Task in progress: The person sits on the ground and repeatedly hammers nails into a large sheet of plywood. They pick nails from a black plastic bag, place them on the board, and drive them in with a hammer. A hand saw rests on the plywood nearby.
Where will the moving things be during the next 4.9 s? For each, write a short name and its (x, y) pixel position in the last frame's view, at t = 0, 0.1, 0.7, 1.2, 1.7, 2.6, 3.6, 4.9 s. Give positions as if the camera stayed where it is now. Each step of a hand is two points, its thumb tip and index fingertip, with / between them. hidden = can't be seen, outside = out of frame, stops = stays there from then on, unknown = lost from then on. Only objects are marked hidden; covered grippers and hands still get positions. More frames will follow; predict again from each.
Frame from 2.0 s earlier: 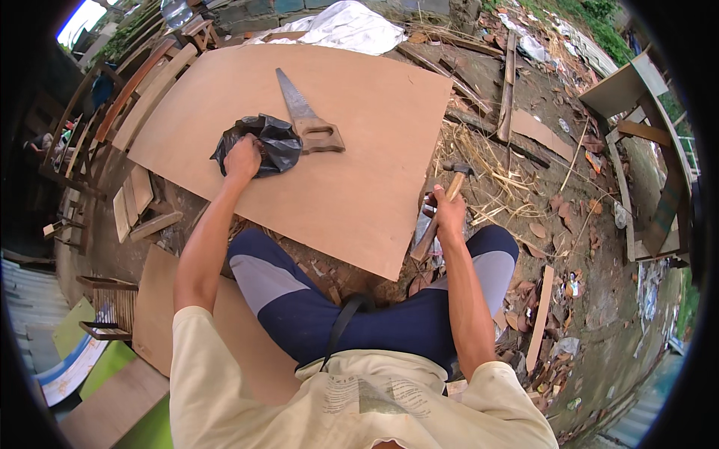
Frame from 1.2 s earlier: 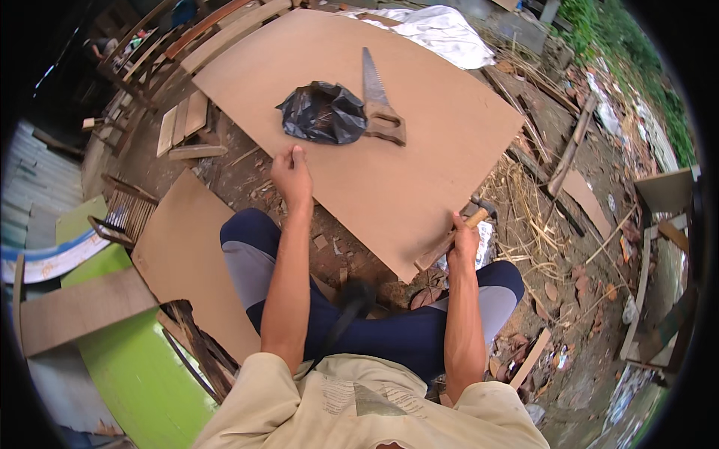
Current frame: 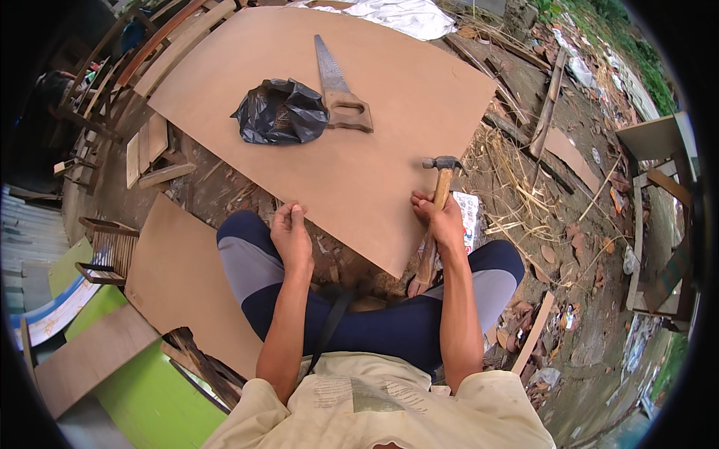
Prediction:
claw hammer with wooden handle: (439, 198) (445, 197) (443, 193) (449, 196) (450, 197) (451, 198) (417, 179) (376, 173)
left hand: (295, 206)/(296, 203) (301, 206)/(300, 201) (347, 151)/(349, 142) (350, 156)/(355, 147) (354, 157)/(356, 147) (350, 156)/(352, 138) (351, 158)/(345, 123) (351, 159)/(346, 125)
right hand: (422, 201)/(426, 197) (426, 201)/(431, 197) (428, 193)/(431, 191) (433, 193)/(436, 194) (436, 193)/(438, 194) (437, 192)/(437, 192) (403, 180)/(415, 190) (365, 178)/(381, 180)

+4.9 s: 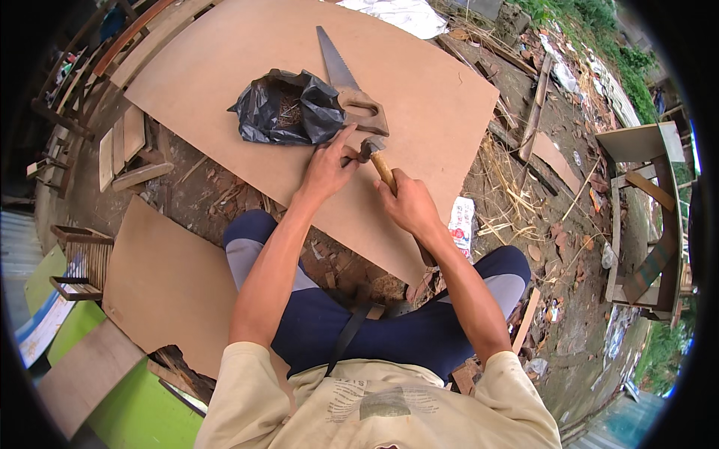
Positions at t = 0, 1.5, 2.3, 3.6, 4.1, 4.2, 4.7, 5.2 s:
claw hammer with wooden handle: (388, 178) (394, 171) (396, 162) (389, 179) (384, 171) (384, 178) (386, 179) (393, 176)
left hand: (358, 162)/(353, 125) (357, 165)/(357, 162) (340, 162)/(341, 154) (343, 159)/(342, 153) (332, 155)/(331, 149) (311, 151)/(308, 145) (280, 119)/(278, 108) (296, 118)/(297, 114)
right hand: (377, 184)/(392, 186) (385, 177)/(399, 181) (382, 166)/(396, 167) (381, 183)/(396, 184) (375, 182)/(389, 187) (377, 186)/(391, 190) (376, 176)/(384, 189) (383, 169)/(385, 188)

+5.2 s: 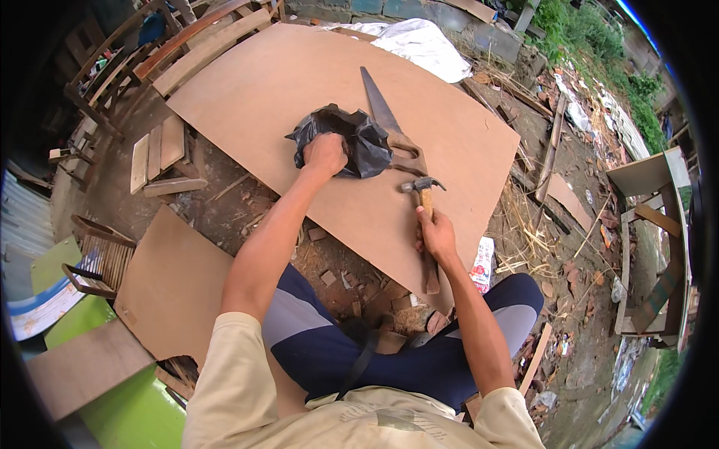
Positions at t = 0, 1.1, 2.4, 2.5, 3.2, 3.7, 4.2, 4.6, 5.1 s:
claw hammer with wooden handle: (427, 213) (412, 212) (379, 171) (378, 173) (379, 168) (370, 152) (368, 155) (374, 172) (381, 188)
black plastic bag of nails: (342, 140) (327, 147) (335, 151) (334, 152) (334, 150) (328, 135) (331, 135) (337, 138) (337, 138)
left hand: (340, 153)/(341, 149) (328, 144)/(326, 142) (344, 158)/(338, 168) (343, 160)/(337, 169) (342, 152)/(336, 166) (338, 138)/(335, 143) (343, 150)/(344, 154) (354, 164)/(355, 166) (359, 185)/(360, 178)
right hand: (419, 207)/(419, 224) (405, 206)/(406, 224) (362, 166)/(373, 174) (362, 165)/(373, 173) (362, 159)/(375, 162) (356, 143)/(366, 146) (353, 149)/(361, 154) (354, 170)/(362, 169) (367, 186)/(374, 190)

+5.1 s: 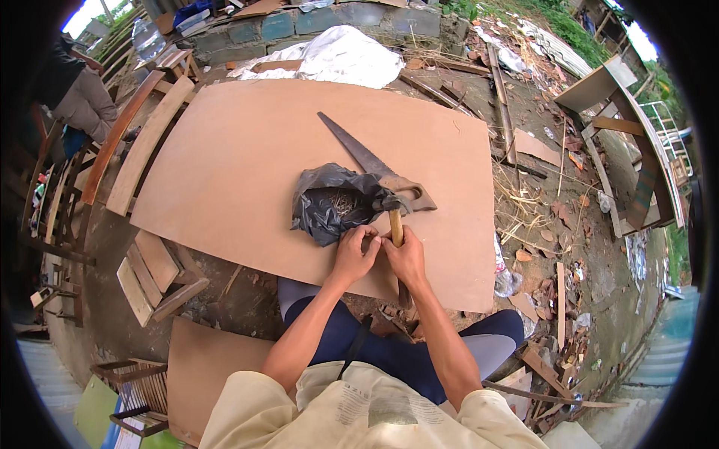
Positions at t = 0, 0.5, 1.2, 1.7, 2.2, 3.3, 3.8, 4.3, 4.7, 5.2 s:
claw hammer with wooden handle: (397, 235) (416, 243) (393, 239) (415, 263) (346, 294) (373, 287) (365, 290) (365, 291) (367, 293) (370, 269)
black plastic bag of nails: (337, 203) (327, 186) (322, 193) (320, 197) (322, 187) (324, 177) (321, 161) stops
left hand: (376, 240)/(373, 232) (356, 216)/(353, 201) (364, 256)/(367, 238) (367, 266)/(371, 243) (354, 240)/(360, 231) (338, 224)/(340, 222) (333, 251)/(335, 249) (336, 256)/(336, 255) (341, 256)/(341, 253) (362, 225)/(363, 219)
right hand: (384, 238)/(390, 238) (400, 241)/(403, 243) (380, 238)/(385, 240) (402, 260)/(406, 264) (340, 285)/(344, 289) (365, 277)/(375, 281) (357, 280)/(384, 286) (358, 282)/(384, 288) (359, 285)/(376, 287) (362, 266)/(381, 262)

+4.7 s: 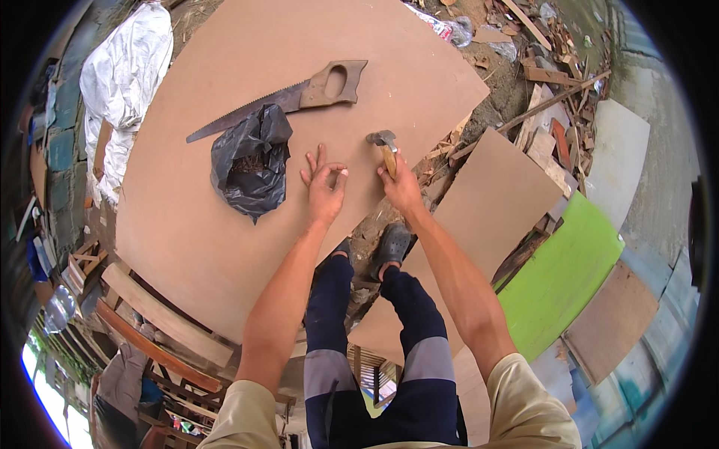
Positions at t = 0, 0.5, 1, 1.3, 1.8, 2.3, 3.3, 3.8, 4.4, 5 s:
claw hammer with wooden handle: (391, 166) (376, 156) (354, 151) (380, 139) (412, 125) (412, 118) (410, 117) (380, 127) (370, 130) (368, 129)
left hand: (347, 173)/(344, 170) (331, 140)/(325, 134) (340, 143)/(336, 139) (344, 138)/(342, 135) (345, 122)/(339, 119) (340, 111)/(336, 103) (339, 115)/(338, 112) (340, 113)/(339, 107) stops
right hand: (381, 169)/(390, 155) (370, 163)/(375, 142) (355, 156)/(354, 142) (363, 145)/(367, 139) (394, 122)/(398, 121) (398, 111)/(402, 109) (395, 111)/(396, 109) (368, 128)/(376, 129) (360, 135)/(373, 133) (358, 133)/(372, 133)

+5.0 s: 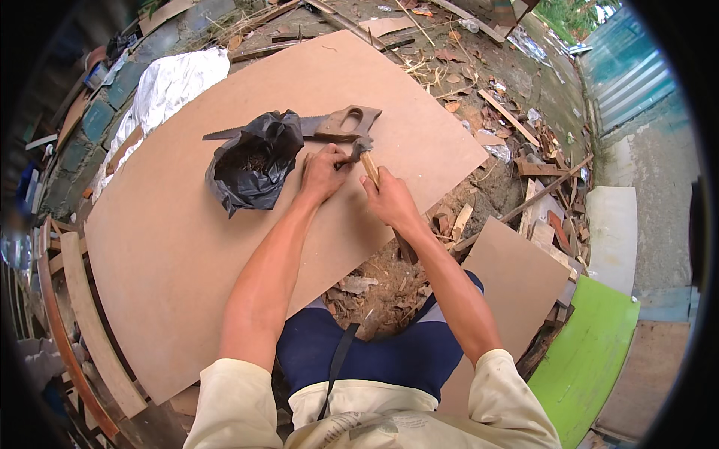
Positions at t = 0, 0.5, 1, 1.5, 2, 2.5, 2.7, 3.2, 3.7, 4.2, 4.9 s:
claw hammer with wooden handle: (374, 175) (377, 178) (437, 231) (402, 241) (410, 240) (422, 236) (420, 233) (417, 220) (378, 177) (372, 181) (369, 177)
left hand: (352, 165)/(352, 163) (352, 166)/(351, 163) (350, 163)/(348, 158) (341, 159)/(341, 154) (336, 148)/(335, 144) (337, 164)/(336, 160) (337, 165)/(336, 161) (337, 168)/(337, 163) stops
right hand: (364, 175)/(378, 182) (365, 176)/(379, 186) (433, 213)/(426, 216) (395, 229)/(391, 226) (404, 228)/(399, 229) (413, 223)/(408, 225) (410, 220)/(406, 223) (404, 206)/(400, 209) (367, 176)/(379, 183) (361, 180)/(374, 181) (356, 183)/(371, 183)

